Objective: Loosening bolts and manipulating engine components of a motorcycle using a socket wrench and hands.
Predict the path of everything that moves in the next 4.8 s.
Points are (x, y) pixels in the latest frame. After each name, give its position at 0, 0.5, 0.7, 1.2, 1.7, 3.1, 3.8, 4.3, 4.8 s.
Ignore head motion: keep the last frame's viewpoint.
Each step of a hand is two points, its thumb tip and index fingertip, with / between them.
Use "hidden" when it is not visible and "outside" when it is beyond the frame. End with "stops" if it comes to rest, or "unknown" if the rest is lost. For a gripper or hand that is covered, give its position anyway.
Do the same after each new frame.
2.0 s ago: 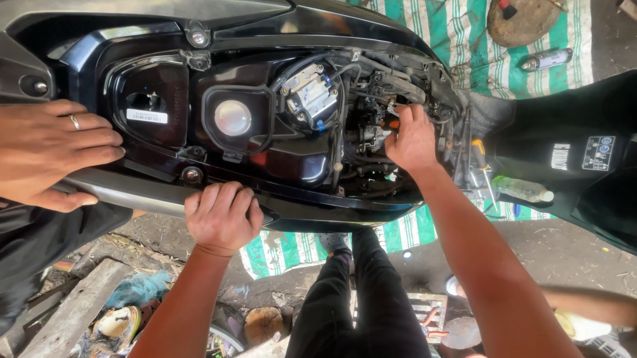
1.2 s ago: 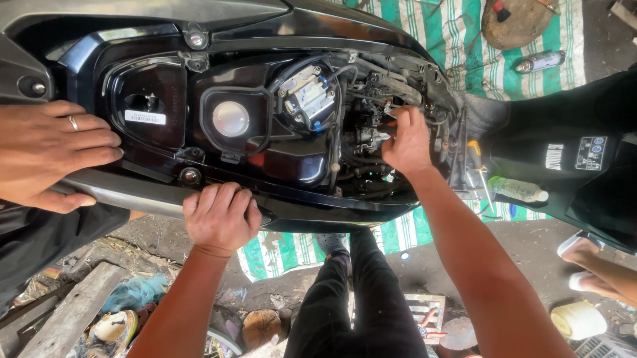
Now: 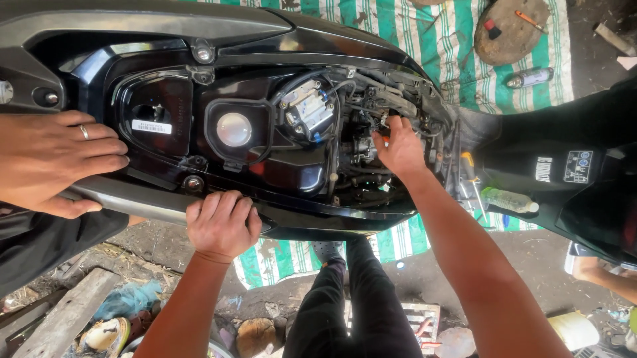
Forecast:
orange and black handled screwdriver: (385, 133) hidden hidden hidden (472, 202) (394, 156) (393, 164) stops
right hand: (377, 137)/(386, 124) (378, 135)/(382, 123) (374, 138)/(384, 125) (393, 136)/(397, 129) (467, 226)/(472, 212) (408, 168)/(408, 174) (396, 170)/(408, 178) (402, 173)/(413, 179) (404, 172)/(412, 174)

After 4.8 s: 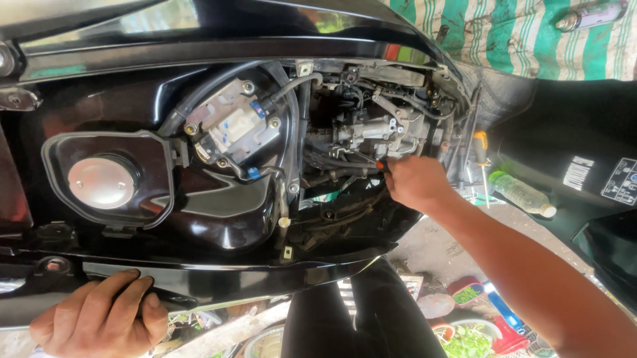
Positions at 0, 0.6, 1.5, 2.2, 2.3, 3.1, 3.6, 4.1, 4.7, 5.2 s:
orange and black handled screwdriver: (380, 165) (388, 163) (382, 172) (389, 171) (390, 170) (388, 170) (369, 134) (362, 132) (379, 126) (372, 131)
right hand: (389, 176)/(400, 178) (397, 169)/(405, 171) (391, 184)/(391, 167) (399, 180)/(395, 165) (400, 178)/(395, 164) (400, 177)/(403, 175) (399, 142)/(401, 153) (393, 140)/(394, 151) (387, 134)/(396, 134) (397, 137)/(400, 147)

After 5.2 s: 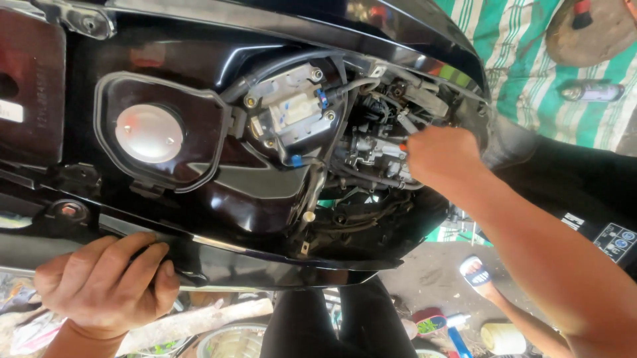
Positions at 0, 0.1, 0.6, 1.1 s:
right hand: (427, 158)/(427, 169) (421, 152)/(413, 162) (414, 151)/(412, 148) (416, 157)/(415, 144)

